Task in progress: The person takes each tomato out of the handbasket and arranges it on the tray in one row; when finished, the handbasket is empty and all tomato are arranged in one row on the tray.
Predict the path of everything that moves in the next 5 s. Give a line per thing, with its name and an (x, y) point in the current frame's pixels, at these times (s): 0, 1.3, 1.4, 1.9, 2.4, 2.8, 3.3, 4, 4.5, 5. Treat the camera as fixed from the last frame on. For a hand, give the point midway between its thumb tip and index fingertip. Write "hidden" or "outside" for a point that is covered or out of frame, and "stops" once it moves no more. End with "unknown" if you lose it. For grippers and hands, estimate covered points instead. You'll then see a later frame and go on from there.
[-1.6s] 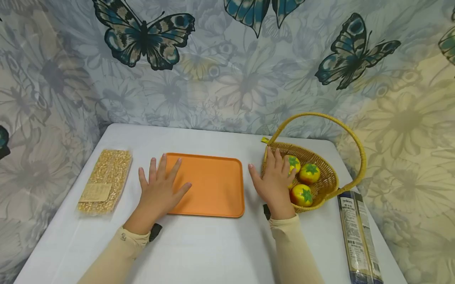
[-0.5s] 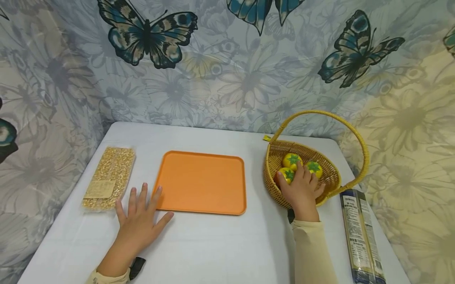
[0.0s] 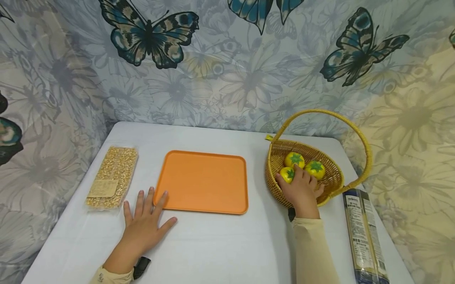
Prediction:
yellow-red tomato: (287, 176) (288, 168) (283, 165) (241, 171) (234, 175) stops
yellow-red tomato: (294, 162) (294, 162) (294, 162) (294, 162) (294, 162) (294, 162) (294, 162) (293, 160) (294, 158) (292, 152)
right hand: (292, 170) (294, 161) (289, 158) (245, 166) (236, 172) (237, 172) (279, 149) (301, 150) (297, 153) (294, 144)

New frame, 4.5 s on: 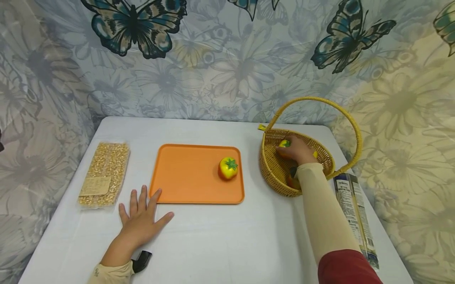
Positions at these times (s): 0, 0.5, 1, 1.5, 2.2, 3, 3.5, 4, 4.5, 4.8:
yellow-red tomato: (287, 148) (285, 141) (257, 136) (203, 155) (199, 164) stops
right hand: (289, 143) (286, 134) (257, 128) (202, 150) (198, 161) (267, 145) (300, 172) (294, 167) (290, 171) (292, 167)

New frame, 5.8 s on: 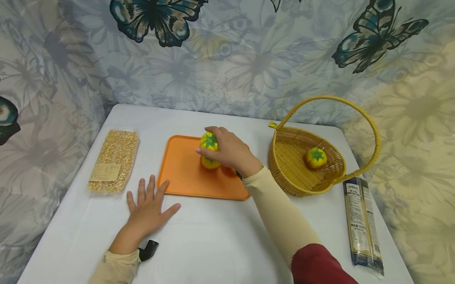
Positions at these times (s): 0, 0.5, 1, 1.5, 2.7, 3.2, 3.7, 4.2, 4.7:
yellow-red tomato: (210, 144) (187, 154) (191, 156) (197, 157) stops
yellow-red tomato: (316, 158) (316, 158) (316, 158) (316, 158) (316, 158) (315, 156) (311, 154) (305, 141) (233, 129)
right hand: (208, 141) (185, 151) (191, 154) (197, 154) (323, 134) (321, 151) (316, 145) (308, 134) (231, 126)

